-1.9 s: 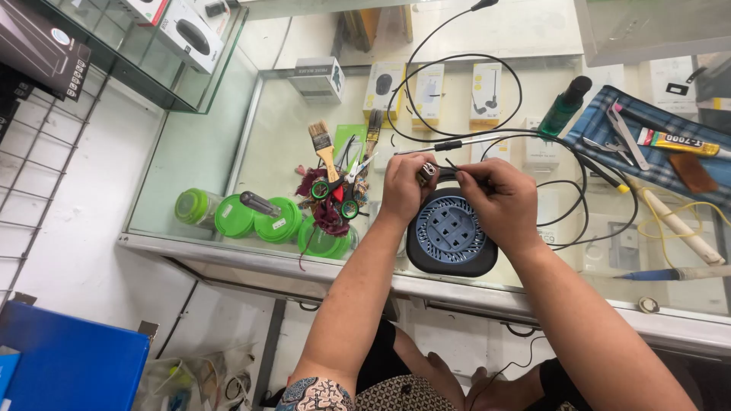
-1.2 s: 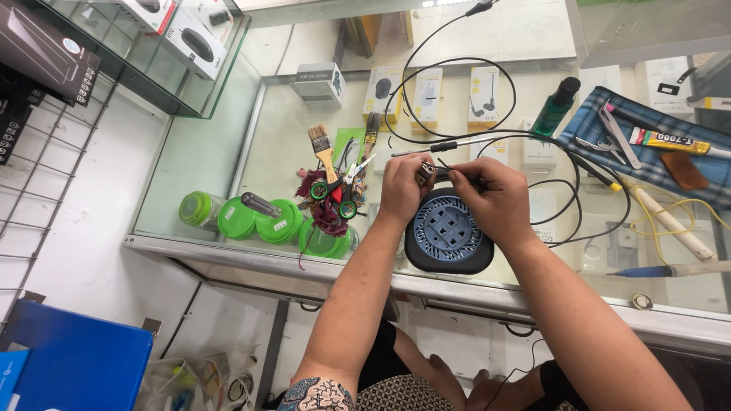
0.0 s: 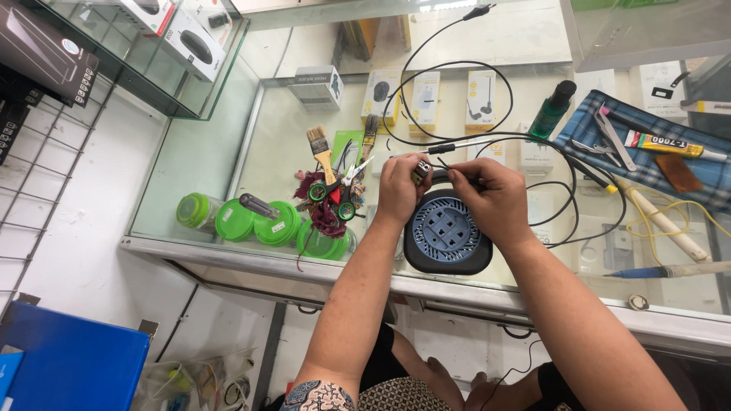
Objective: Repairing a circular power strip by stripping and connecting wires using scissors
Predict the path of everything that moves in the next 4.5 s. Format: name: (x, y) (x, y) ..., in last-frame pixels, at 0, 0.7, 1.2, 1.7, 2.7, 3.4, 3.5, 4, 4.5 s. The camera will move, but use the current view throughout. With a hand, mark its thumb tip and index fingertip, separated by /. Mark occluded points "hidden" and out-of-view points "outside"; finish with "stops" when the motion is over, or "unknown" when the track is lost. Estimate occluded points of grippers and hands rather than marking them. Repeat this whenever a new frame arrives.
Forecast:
yellow and black lighter: (420, 171) (421, 170) (420, 170) (417, 169) hidden hidden (377, 212) (377, 212) (378, 189)
left hand: (421, 153)/(430, 183) (422, 152)/(432, 180) (420, 153)/(430, 181) (414, 154)/(426, 181) (430, 185)/(434, 165) (389, 152)/(391, 147) (363, 150)/(363, 139) (366, 196)/(364, 186) (385, 192)/(377, 175)
right hand: (452, 172)/(451, 169) (450, 172)/(450, 169) (450, 171)/(449, 169) (450, 172)/(449, 170) (445, 183)/(446, 178) (449, 183)/(453, 181) (457, 180)/(456, 178) (462, 174)/(452, 171) (474, 164)/(455, 173)

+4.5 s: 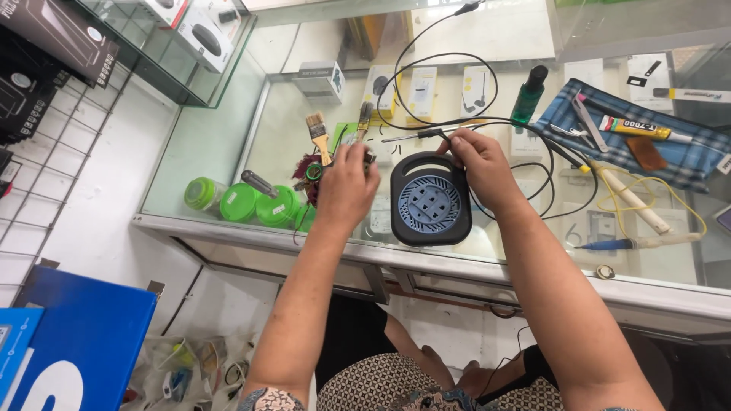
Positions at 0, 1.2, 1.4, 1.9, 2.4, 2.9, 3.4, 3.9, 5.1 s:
yellow and black lighter: (368, 163) (416, 148) (416, 145) (415, 144) (413, 145) (394, 145) (402, 158) (406, 156) (409, 155)
left hand: (376, 169)/(369, 154) (444, 137)/(444, 135) (444, 139)/(441, 138) (446, 142)/(442, 139) (446, 142)/(441, 137) (425, 141)/(419, 136) (403, 135)/(411, 166) stops
right hand: (455, 140)/(438, 149) (456, 139)/(450, 135) (456, 144)/(448, 136) (448, 152)/(447, 141) (459, 146)/(449, 140) (441, 151)/(441, 145) (441, 144)/(441, 141) (435, 149)/(434, 147) (434, 150)/(431, 147)

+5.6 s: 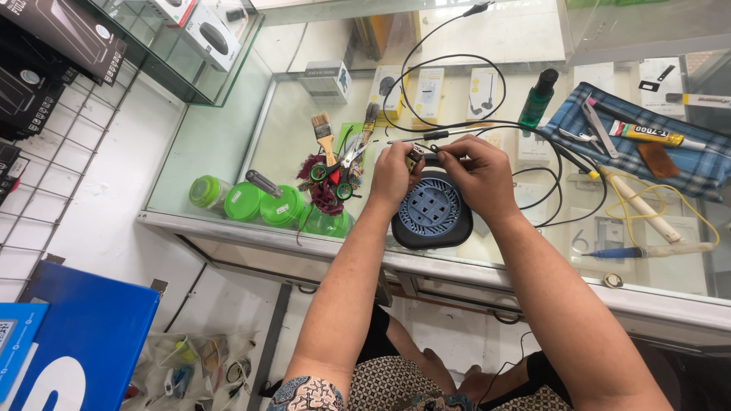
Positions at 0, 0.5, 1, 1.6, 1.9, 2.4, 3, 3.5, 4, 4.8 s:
yellow and black lighter: (413, 158) (409, 155) (415, 158) (412, 155) (415, 157) (415, 156) (378, 177) (369, 182) (359, 188) (359, 188)
black power cord with plug: (501, 122) (501, 122) (501, 121) (503, 122) (503, 122) (504, 122) (498, 121) (495, 120) (497, 121) (485, 126)
left hand: (413, 139)/(419, 173) (408, 142)/(417, 171) (415, 141)/(420, 171) (410, 141)/(419, 171) (414, 139)/(421, 172) (413, 140)/(424, 170) (380, 183)/(376, 168) (412, 164)/(415, 150) (327, 142)/(301, 86) (391, 197)/(384, 185)
right hand: (441, 151)/(439, 149) (442, 151)/(440, 149) (441, 151)/(439, 149) (443, 151)/(440, 148) (442, 150)/(440, 147) (444, 150)/(441, 148) (438, 153)/(434, 149) (433, 160)/(431, 156) (435, 165)/(435, 162) (464, 139)/(472, 148)

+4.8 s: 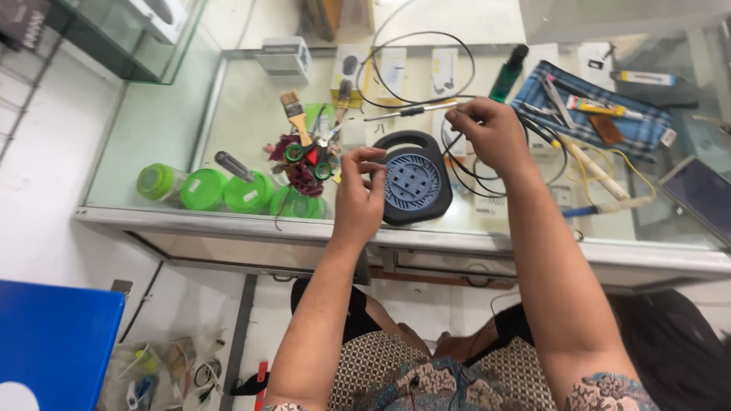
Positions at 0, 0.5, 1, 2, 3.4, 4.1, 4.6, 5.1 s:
round black and blue power strip: (411, 178) (387, 179) (381, 181) (419, 172) stops
yellow and black lighter: (342, 174) (342, 174) (342, 174) (340, 151) (467, 166) (462, 163) stops
black power cord with plug: (468, 98) (471, 99) (476, 98) (474, 94) (491, 91) stops
left hand: (381, 172)/(375, 160) (408, 222)/(384, 175) (400, 220)/(382, 176) (334, 162)/(328, 145) (474, 148)/(464, 182) (467, 144)/(464, 179) stops
right hand: (449, 111)/(456, 121) (554, 113)/(551, 103) (449, 168)/(454, 163) (468, 165)/(462, 164) (491, 168)/(486, 178) stops

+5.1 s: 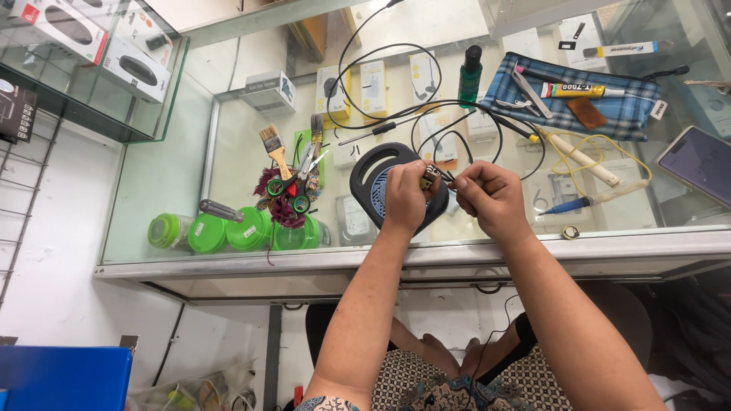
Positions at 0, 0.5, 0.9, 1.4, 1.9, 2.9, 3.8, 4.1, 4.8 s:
yellow and black lighter: (428, 177) (432, 179) (430, 177) (425, 176) (432, 178) (428, 177) (355, 205) (330, 215) (330, 215)
left hand: (426, 160)/(435, 191) (430, 159)/(439, 190) (429, 158)/(436, 192) (423, 157)/(434, 188) (431, 159)/(438, 191) (428, 157)/(436, 191) (374, 198)/(378, 185) (413, 201)/(419, 188) (297, 172)/(294, 153)
right hand: (459, 178)/(457, 189) (460, 178)/(457, 189) (460, 177)/(457, 188) (460, 177)/(458, 189) (459, 177)/(457, 187) (460, 176)/(458, 186) (435, 194)/(434, 194) (432, 200)/(431, 198) (438, 190)/(435, 192)

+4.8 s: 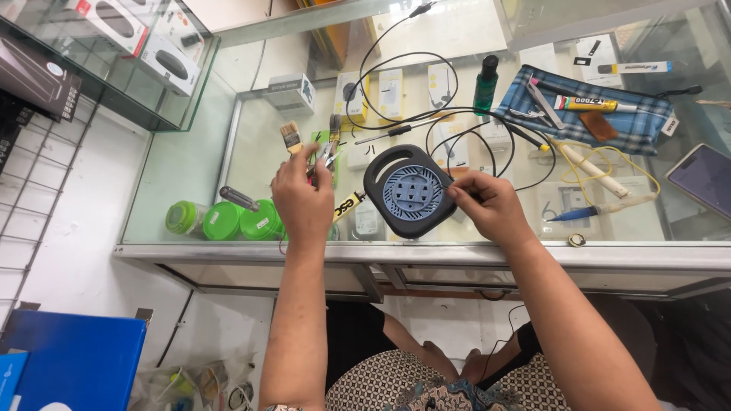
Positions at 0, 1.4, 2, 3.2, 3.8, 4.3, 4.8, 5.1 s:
yellow and black lighter: (346, 205) (346, 205) (346, 205) (357, 203) (412, 150) stops
left hand: (318, 163)/(316, 146) (451, 180)/(451, 176) (452, 181)/(457, 179) (363, 211)/(355, 194) (419, 131)/(425, 156) (415, 133)/(427, 155) stops
right hand: (451, 190)/(448, 193) (459, 177)/(457, 172) (475, 168)/(466, 173) (461, 165)/(459, 158) (452, 134)/(450, 129) (442, 136)/(435, 128) (439, 139)/(433, 134) (438, 139)/(432, 135)

